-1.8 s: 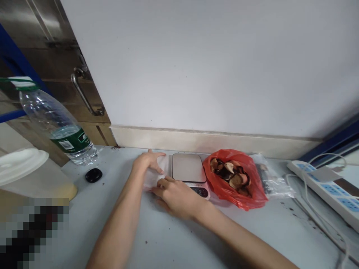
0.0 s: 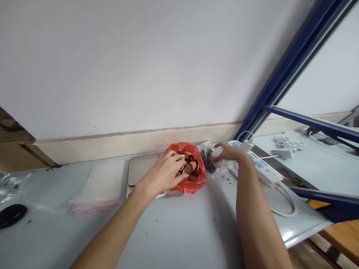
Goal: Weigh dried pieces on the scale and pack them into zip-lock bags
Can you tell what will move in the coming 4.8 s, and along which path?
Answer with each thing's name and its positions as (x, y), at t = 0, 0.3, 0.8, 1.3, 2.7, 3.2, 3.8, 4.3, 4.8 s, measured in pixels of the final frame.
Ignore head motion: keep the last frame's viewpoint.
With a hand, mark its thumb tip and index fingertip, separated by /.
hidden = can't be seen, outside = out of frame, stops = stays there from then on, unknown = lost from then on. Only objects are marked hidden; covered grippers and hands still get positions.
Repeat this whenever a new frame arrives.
clear zip-lock bag: (217, 159) (218, 145) (184, 152) (181, 152) (165, 155) (159, 159) (157, 162) (158, 155) (168, 141)
left hand: (188, 173)/(188, 170) (197, 178)/(188, 182) (173, 140)/(166, 134) (161, 130)/(163, 134) (170, 157)/(167, 160) (157, 157)/(157, 163) (159, 160)/(160, 165) (157, 151)/(157, 154) (154, 138)/(150, 130)
right hand: (212, 161)/(211, 149) (220, 142)/(221, 127) (188, 147)/(182, 131) (197, 144)/(193, 140) (163, 154)/(174, 156) (164, 162)/(172, 163) (163, 158)/(163, 162) (169, 149)/(162, 149) (171, 151)/(167, 121)

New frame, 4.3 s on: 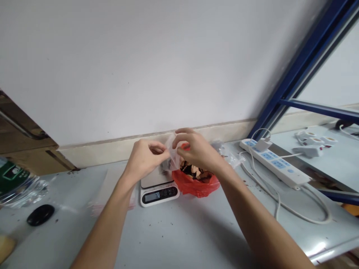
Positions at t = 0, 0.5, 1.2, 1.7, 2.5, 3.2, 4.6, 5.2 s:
clear zip-lock bag: (170, 157) (182, 141) (202, 144) (205, 134) (164, 138) (101, 154) (113, 196) (117, 190)
left hand: (169, 153)/(169, 156) (165, 139)/(159, 132) (193, 137)/(188, 132) (188, 136)/(180, 132) (150, 125)/(140, 116) (102, 157)/(98, 150) (135, 171)/(133, 159) (198, 168)/(200, 167)
right hand: (181, 150)/(173, 150) (182, 152)/(177, 123) (206, 145)/(205, 148) (211, 133)/(210, 136) (180, 154)/(183, 152) (140, 150)/(135, 148) (143, 201)/(134, 205) (228, 151)/(230, 146)

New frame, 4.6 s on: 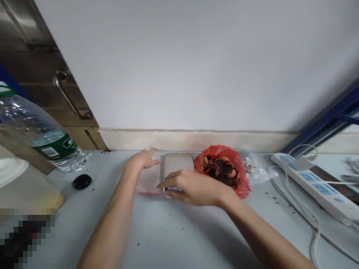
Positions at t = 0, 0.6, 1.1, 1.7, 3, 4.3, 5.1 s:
clear zip-lock bag: (149, 178) (158, 173) stops
clear zip-lock bag: (255, 169) (255, 169) (274, 146) (212, 145) (210, 154) (240, 149) (240, 134)
left hand: (160, 161)/(157, 150) (228, 170)/(228, 170) (233, 161)/(231, 158) (207, 132)/(193, 132) (202, 149)/(202, 155) (234, 138)/(227, 132) (216, 135)/(206, 108)
right hand: (172, 189)/(162, 191) (259, 160)/(262, 156) (278, 140)/(285, 136) (228, 144)/(235, 152) (217, 150)/(209, 149) (241, 153)/(238, 156) (247, 133)/(243, 133)

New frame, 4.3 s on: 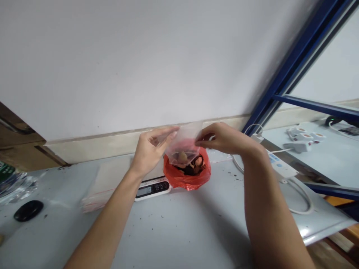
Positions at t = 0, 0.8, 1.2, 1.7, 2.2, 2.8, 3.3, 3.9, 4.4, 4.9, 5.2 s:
clear zip-lock bag: (183, 143) (176, 129) (154, 139) (118, 150) (96, 187) (98, 190) (102, 185) stops
clear zip-lock bag: (220, 155) (220, 155) (220, 155) (220, 155) (220, 155) (220, 155) (220, 155) (220, 155) (220, 155) (218, 149) (222, 138)
left hand: (180, 133)/(178, 127) (165, 132)/(152, 106) (145, 125)/(145, 127) (103, 156)/(108, 152) (82, 171)/(89, 170) (121, 182)/(126, 163) (146, 160)/(150, 159) (174, 170)/(177, 158) (170, 167)/(182, 171) (175, 158)/(183, 162) (176, 156)/(184, 159)
right hand: (197, 144)/(195, 148) (193, 126)/(192, 126) (171, 145)/(175, 144) (146, 142)/(145, 138) (102, 206)/(105, 203) (113, 210)/(107, 208) (193, 192)/(190, 187) (203, 164)/(195, 168) (210, 140)/(208, 140) (216, 151)/(216, 145) (223, 138)/(224, 136)

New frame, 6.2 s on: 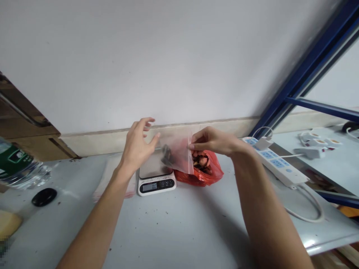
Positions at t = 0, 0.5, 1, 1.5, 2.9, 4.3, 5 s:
clear zip-lock bag: (178, 154) (173, 156) (172, 156) (167, 150) (178, 140) (206, 129) (189, 136)
left hand: (161, 135)/(158, 125) (178, 154)/(179, 159) (174, 156)/(176, 163) (158, 147)/(156, 154) (165, 128)/(162, 123) (188, 144)/(186, 139) (178, 131)/(169, 131)
right hand: (185, 153)/(194, 155) (169, 153)/(181, 154) (174, 156)/(180, 158) (187, 143)/(194, 147) (188, 155)/(176, 122) (211, 134)/(210, 134) (203, 146)/(200, 142)

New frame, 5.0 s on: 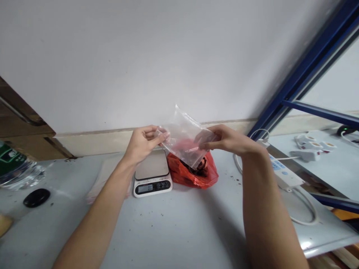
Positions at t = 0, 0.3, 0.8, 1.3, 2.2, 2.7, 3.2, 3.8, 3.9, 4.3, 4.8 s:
clear zip-lock bag: (185, 137) (180, 128) (177, 122) (93, 151) (103, 183) (102, 179) stops
left hand: (175, 133)/(165, 132) (166, 138)/(161, 135) (139, 144)/(139, 133) (83, 157)/(91, 150) (120, 179)/(129, 161) (136, 161)/(144, 159) (135, 168)/(139, 171) (136, 169)/(143, 170) (135, 169)/(143, 170) (132, 168)/(140, 169) (133, 168)/(140, 169)
right hand: (199, 148)/(197, 144) (199, 125)/(203, 124) (190, 122)/(194, 123) (121, 156)/(110, 154) (104, 215)/(108, 198) (153, 164)/(155, 171) (163, 163)/(161, 167) (160, 153)/(163, 166) (167, 143)/(170, 154) (186, 153)/(184, 153) (191, 165)/(183, 160)

